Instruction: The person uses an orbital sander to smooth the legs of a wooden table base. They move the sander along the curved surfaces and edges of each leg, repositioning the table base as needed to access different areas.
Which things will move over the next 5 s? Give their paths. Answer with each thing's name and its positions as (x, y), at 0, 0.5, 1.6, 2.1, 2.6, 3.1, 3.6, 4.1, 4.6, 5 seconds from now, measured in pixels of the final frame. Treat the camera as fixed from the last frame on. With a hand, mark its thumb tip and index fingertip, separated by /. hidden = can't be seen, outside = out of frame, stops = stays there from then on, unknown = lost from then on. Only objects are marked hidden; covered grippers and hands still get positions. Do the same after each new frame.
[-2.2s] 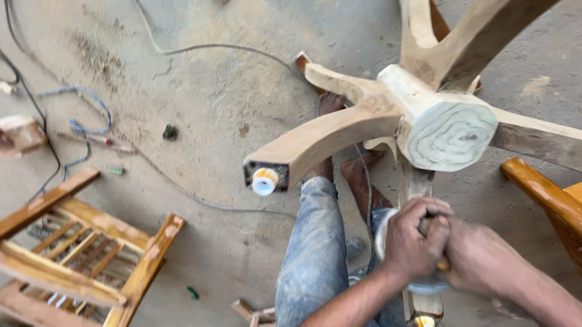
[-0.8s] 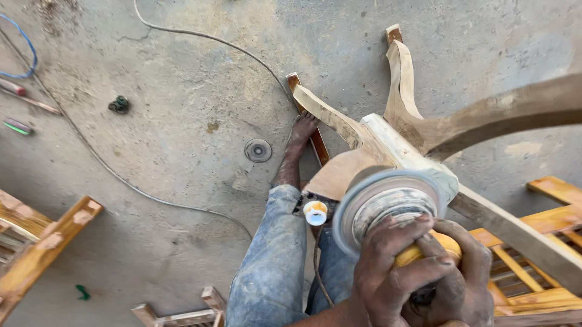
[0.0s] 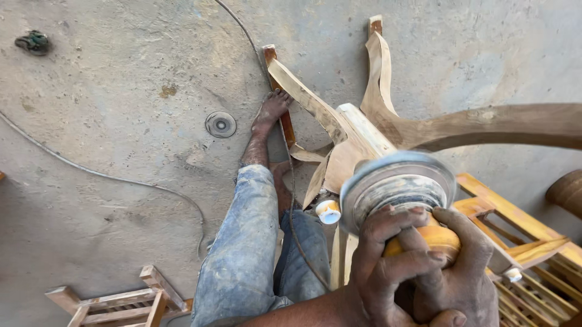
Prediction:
yellow orbital sander: (407, 216) (409, 214) (379, 289) (402, 239) (389, 247) (340, 261) (268, 250) (278, 218) (304, 199) (268, 226)
left hand: (457, 303)/(425, 255) (454, 312)/(425, 265) outside/(421, 301) (436, 253)/(435, 234) (413, 283)/(419, 266) (359, 297)/(365, 281) (275, 283)/(276, 263) (273, 244)/(284, 235) (297, 218)/(304, 214) (255, 241)/(258, 239)
right hand: (404, 260)/(401, 221) (410, 259)/(405, 228) (395, 303)/(410, 258) (423, 248)/(429, 219) (396, 276)/(413, 252) (340, 287)/(352, 263) (265, 278)/(288, 243) (267, 250)/(296, 218) (287, 228)/(318, 198) (256, 258)/(287, 229)

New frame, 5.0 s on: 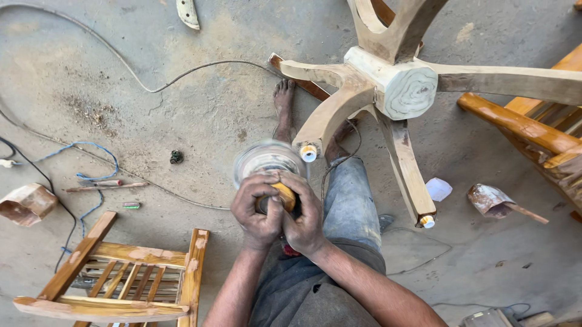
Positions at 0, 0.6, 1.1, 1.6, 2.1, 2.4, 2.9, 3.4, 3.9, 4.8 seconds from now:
yellow orbital sander: (274, 183) (389, 164) (329, 97) (313, 107) (299, 95) (291, 104) (283, 113) (335, 97) (370, 190) (279, 173)
left hand: (272, 195)/(274, 193) (427, 201)/(415, 179) (392, 127)/(335, 110) (384, 130)/(325, 114) (370, 126)/(305, 117) (362, 117)/(304, 111) (355, 129)/(300, 122) (392, 120)/(358, 98) (412, 230)/(399, 206) (290, 174)/(288, 166)
right hand: (277, 202)/(282, 179) (415, 184)/(421, 153) (347, 99)/(340, 76) (327, 99)/(320, 85) (312, 86)/(309, 70) (307, 111)/(297, 82) (305, 140)/(284, 106) (355, 92)/(351, 67) (403, 197)/(394, 180) (282, 182)/(290, 165)

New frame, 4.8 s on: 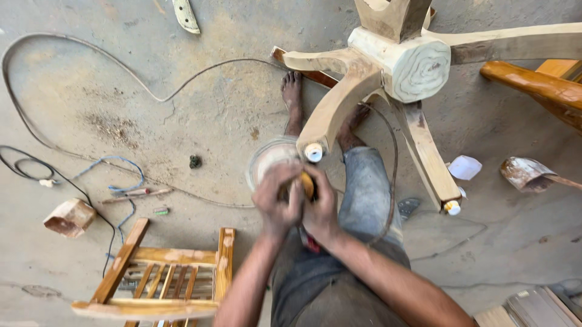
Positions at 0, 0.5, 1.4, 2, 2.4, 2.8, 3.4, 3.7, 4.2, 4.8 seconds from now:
yellow orbital sander: (286, 177) (338, 204) (352, 179) (362, 191) (365, 161) (368, 141) (341, 193) (301, 197) (266, 165) (292, 184)
left hand: (296, 179)/(294, 170) (355, 228)/(349, 218) (372, 195)/(364, 188) (387, 212)/(379, 200) (390, 173)/(383, 168) (386, 152)/(380, 149) (359, 208)/(352, 200) (309, 215)/(303, 205) (269, 163)/(269, 159) (301, 163)/(297, 171)
right hand: (291, 185)/(298, 166) (346, 231)/(353, 198) (359, 204)/(371, 175) (380, 209)/(380, 180) (387, 173)/(388, 152) (381, 157)/(388, 132) (352, 209)/(353, 181) (303, 218)/(307, 188) (265, 177)/(274, 151) (299, 184)/(303, 168)

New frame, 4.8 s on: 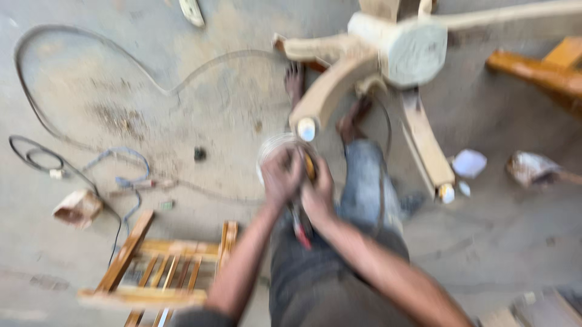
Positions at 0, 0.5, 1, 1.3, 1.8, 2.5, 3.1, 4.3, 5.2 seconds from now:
yellow orbital sander: (291, 165) (365, 165) (429, 137) (459, 48) (480, 131) (502, 237) (500, 174) (476, 167) (462, 207)
left hand: (299, 144)/(296, 152) (398, 192)/(392, 157) (323, 137)/(294, 101) (322, 124)/(297, 89) (260, 129)/(255, 118) (339, 120)/(332, 101) (295, 92)/(296, 85) (291, 86)/(293, 82) (296, 79)/(297, 73)
right hand: (298, 165)/(302, 151) (360, 189)/(383, 142) (421, 160)/(488, 116) (436, 102)/(550, 36) (446, 149)/(546, 99) (489, 252)/(537, 222) (481, 190)/(521, 165) (450, 183)/(486, 160) (439, 207)/(489, 207)

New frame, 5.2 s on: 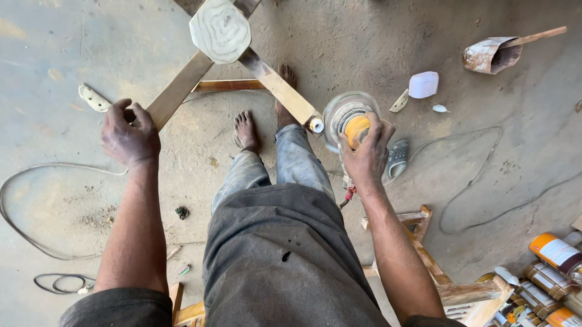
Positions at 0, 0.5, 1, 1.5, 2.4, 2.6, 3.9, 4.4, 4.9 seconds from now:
yellow orbital sander: (355, 125) (320, 85) (355, 116) (340, 145) (336, 155) (329, 158) (289, 151) (282, 144) (279, 121)
left hand: (132, 104)/(130, 98) (130, 105)/(127, 98) (132, 103)/(126, 96) (129, 101)/(123, 96) (128, 101)/(122, 95) (128, 100)/(123, 94) (304, 175)/(286, 139) (298, 163)/(289, 135) (299, 138)/(292, 119)
right hand: (341, 137)/(371, 111) (320, 110)/(318, 70) (343, 127)/(371, 96) (327, 155)/(359, 133) (321, 168)/(345, 140) (315, 173)/(336, 144) (276, 170)/(285, 145) (265, 168)/(276, 146) (260, 141)/(281, 120)

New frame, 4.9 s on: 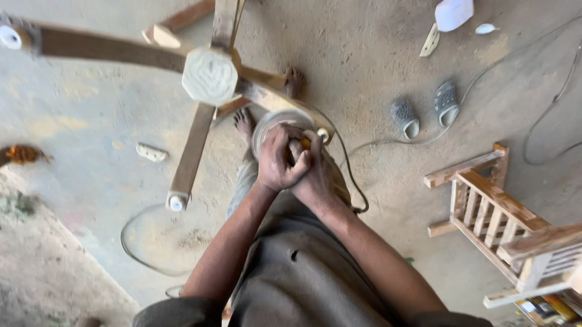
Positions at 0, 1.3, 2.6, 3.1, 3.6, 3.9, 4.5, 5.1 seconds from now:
yellow orbital sander: (289, 142) (290, 152) (321, 163) (345, 162) (351, 155) (366, 130) (349, 93) (291, 109)
left hand: (310, 154)/(299, 137) (303, 165)/(295, 148) (340, 174)/(331, 161) (371, 183)/(366, 160) (375, 172)/(370, 155) (390, 148)/(382, 131) (378, 102)/(363, 81) (312, 121)/(296, 102)
right hand: (280, 162)/(291, 138) (271, 167)/(284, 148) (313, 181)/(331, 159) (335, 177)/(358, 161) (341, 170)/(363, 150) (357, 150)/(376, 126) (372, 114)/(366, 86) (320, 118)/(299, 109)

